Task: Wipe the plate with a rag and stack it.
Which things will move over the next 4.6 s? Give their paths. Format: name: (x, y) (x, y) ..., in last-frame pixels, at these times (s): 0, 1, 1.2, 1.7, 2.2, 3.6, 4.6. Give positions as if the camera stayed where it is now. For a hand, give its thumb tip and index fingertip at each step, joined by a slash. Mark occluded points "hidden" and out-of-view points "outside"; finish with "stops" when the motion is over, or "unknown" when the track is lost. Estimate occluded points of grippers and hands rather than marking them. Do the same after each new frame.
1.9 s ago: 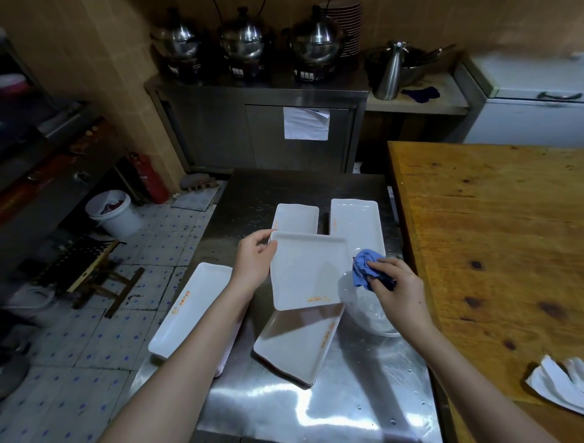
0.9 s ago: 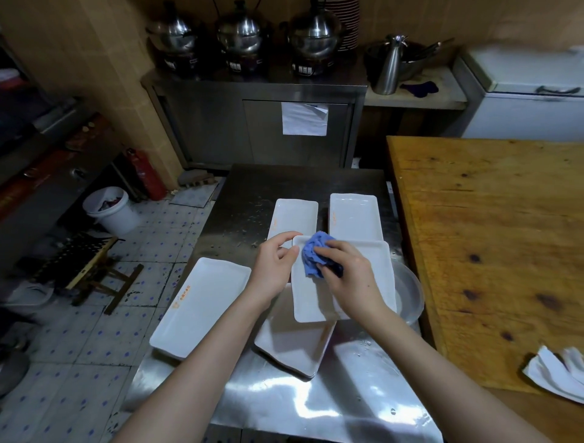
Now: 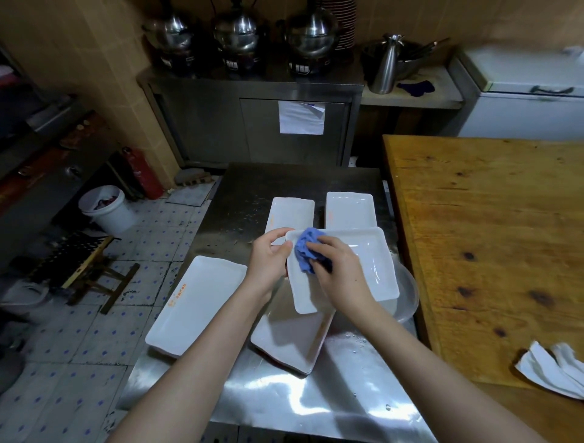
blue rag: (309, 249) (299, 278) (306, 280) (353, 264) (314, 273) (328, 252) (298, 258)
white rectangular plate: (343, 269) (335, 262) (335, 263) (325, 264) (330, 260) (316, 266) (309, 265)
left hand: (289, 237)/(294, 228) (276, 240)/(280, 230) (281, 240)/(284, 233) (276, 240)/(276, 232) (278, 238)/(280, 231) (265, 244)/(267, 235) (254, 247)/(255, 237)
right hand: (314, 262)/(309, 245) (308, 295)/(297, 279) (317, 293)/(306, 281) (358, 283)/(352, 265) (322, 290)/(315, 274) (330, 262)/(329, 243) (300, 276)/(295, 254)

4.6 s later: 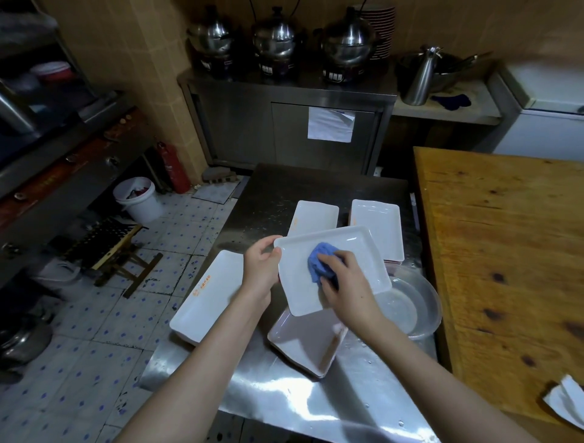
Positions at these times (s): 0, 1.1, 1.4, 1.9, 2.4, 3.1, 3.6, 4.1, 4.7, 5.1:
blue rag: (322, 261) (365, 292) (383, 294) (386, 299) (396, 296) (410, 278) (405, 263) (411, 262) (401, 276) (395, 280)
white rectangular plate: (332, 269) (307, 298) (306, 309) (313, 321) stops
left hand: (281, 246)/(282, 237) (257, 296)/(260, 283) (260, 320)/(262, 308) (267, 333)/(272, 324) (286, 279)/(292, 271) (308, 254)/(314, 250) (311, 242)/(317, 244) (308, 245)/(315, 249) (309, 249)/(313, 252) (304, 269)/(308, 264)
right hand: (323, 279)/(319, 256) (368, 304)/(368, 284) (387, 309)/(385, 288) (386, 301)/(385, 303) (395, 301)/(386, 282) (397, 275)/(393, 263) (391, 251)/(406, 274) (401, 248)/(407, 270) (391, 268)/(393, 267) (383, 288)/(396, 269)

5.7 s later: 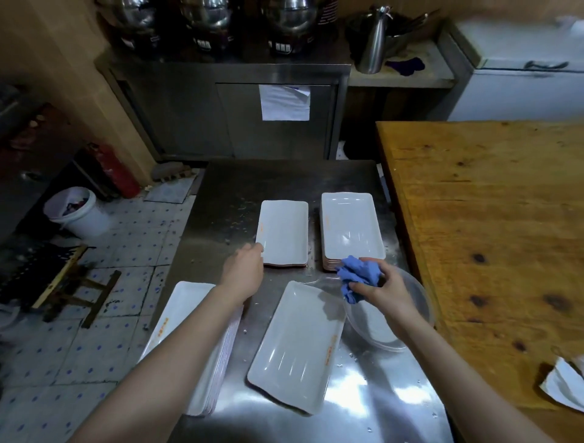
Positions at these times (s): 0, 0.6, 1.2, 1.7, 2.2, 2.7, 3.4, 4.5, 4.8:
blue rag: (359, 276) (355, 265) (360, 264) (371, 271) (404, 266) (396, 284) (387, 272) (376, 259) (320, 260)
white rectangular plate: (283, 232) (283, 232) (275, 233) (271, 233) (289, 253) (325, 293) (341, 284) (342, 287) (351, 282)
left hand: (256, 256)/(259, 249) (265, 252)/(255, 242) (244, 254)/(250, 254) (236, 257)/(248, 247) (238, 245)/(250, 242) (278, 252)/(283, 253) (295, 232)/(300, 230) (290, 242)/(303, 245) (285, 240)/(296, 240)
right hand: (351, 286)/(357, 264) (347, 272)/(354, 253) (351, 272)/(357, 253) (362, 277)/(369, 257) (392, 273)/(401, 252) (387, 291)/(406, 270) (390, 273)/(396, 251) (378, 267)/(377, 244) (319, 268)/(316, 242)

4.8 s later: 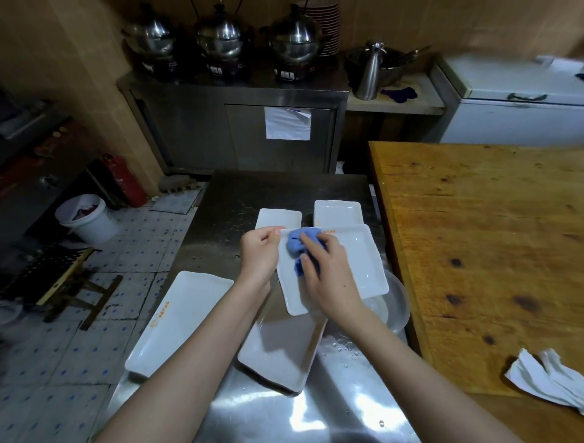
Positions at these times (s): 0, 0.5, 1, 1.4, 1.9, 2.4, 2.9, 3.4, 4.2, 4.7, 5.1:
blue rag: (305, 247) (346, 247) (290, 273) (339, 268) (279, 293) (327, 288) (275, 315) (335, 295) (350, 300) (344, 289) (340, 269)
white rectangular plate: (331, 269) (314, 270) (325, 270) (311, 269) (319, 272) (299, 279) (302, 285) (278, 304) (283, 327) (285, 338) (285, 338)
left hand: (275, 229)/(285, 230) (261, 233)/(273, 232) (264, 232)/(272, 231) (257, 236)/(267, 235) (258, 238)/(267, 239) (249, 249)/(254, 249) (245, 263)/(252, 263) (220, 298)/(229, 291) (233, 361)/(233, 355) (241, 308)/(242, 297) (247, 266)/(248, 261)
right hand: (303, 253)/(302, 231) (351, 254)/(346, 236) (290, 284)/(283, 269) (342, 275)/(340, 258) (285, 309)/(272, 295) (334, 303)/(321, 289) (284, 330)/(269, 320) (346, 302)/(333, 291) (353, 304)/(346, 290) (347, 290)/(340, 278) (342, 270)/(336, 258)

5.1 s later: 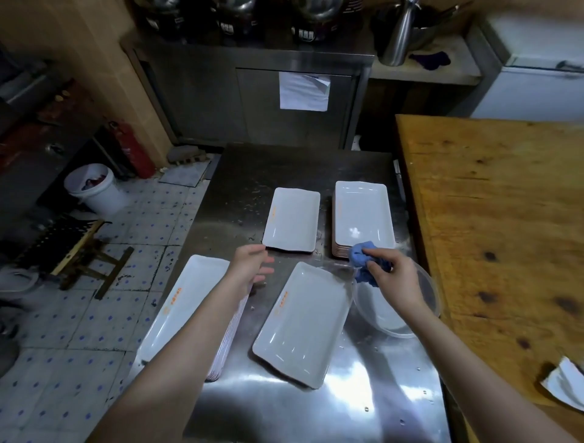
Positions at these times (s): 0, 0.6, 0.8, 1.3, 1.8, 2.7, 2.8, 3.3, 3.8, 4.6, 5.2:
blue rag: (367, 261) (364, 243) (364, 240) (379, 244) (393, 254) (413, 270) (411, 271) (395, 273) (401, 266) (375, 260) (349, 252)
white rectangular plate: (292, 219) (292, 219) (292, 219) (295, 209) (285, 205) (337, 263) (341, 268) (356, 273) (363, 283) (367, 283) (384, 285)
left hand: (264, 252)/(264, 246) (274, 246)/(274, 242) (274, 246)/(274, 246) (273, 239)/(274, 233) (255, 235)/(259, 224) (285, 243)/(289, 238) (289, 242)/(292, 238) (312, 231)/(312, 218) (324, 233)/(327, 222) (319, 238)/(325, 227) (324, 242)/(334, 230)
right hand: (369, 262)/(362, 249) (368, 246)/(362, 234) (367, 242)/(362, 231) (382, 248)/(377, 238) (395, 255)/(391, 242) (417, 270)/(415, 256) (415, 271)/(412, 257) (400, 273)/(395, 259) (406, 266)/(402, 253) (382, 262)/(375, 248) (355, 264)/(346, 250)

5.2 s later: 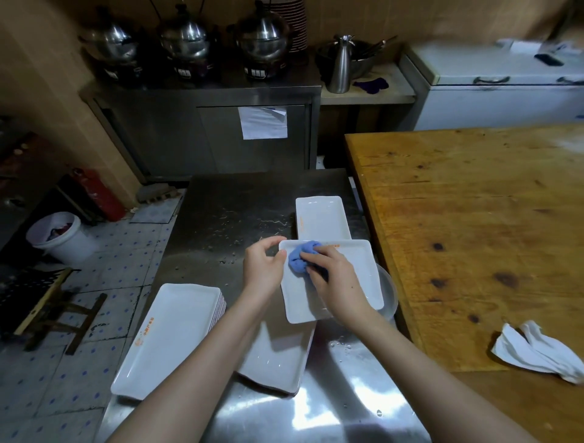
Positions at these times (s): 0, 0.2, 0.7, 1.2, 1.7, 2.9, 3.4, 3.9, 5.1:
blue rag: (304, 258) (328, 258) (291, 274) (336, 277) (290, 293) (298, 290) (350, 276) (313, 270) (349, 283)
white rectangular plate: (331, 279) (318, 278) (313, 280) (307, 278) (318, 279) (324, 275) (318, 289) (332, 294) (278, 294)
left hand: (281, 252)/(288, 240) (270, 250)/(276, 239) (266, 253)/(271, 240) (263, 249)/(265, 239) (265, 251)/(268, 240) (274, 248)/(278, 237) (270, 255)/(273, 245) (280, 261)/(288, 251) (225, 297)/(226, 286)
right hand: (311, 267)/(301, 256) (335, 267)/(326, 254) (294, 289)/(287, 270) (341, 289)/(335, 269) (296, 310)/(283, 294) (305, 304)/(296, 290) (361, 286)/(351, 273) (324, 280)/(314, 266) (359, 288)/(350, 273)

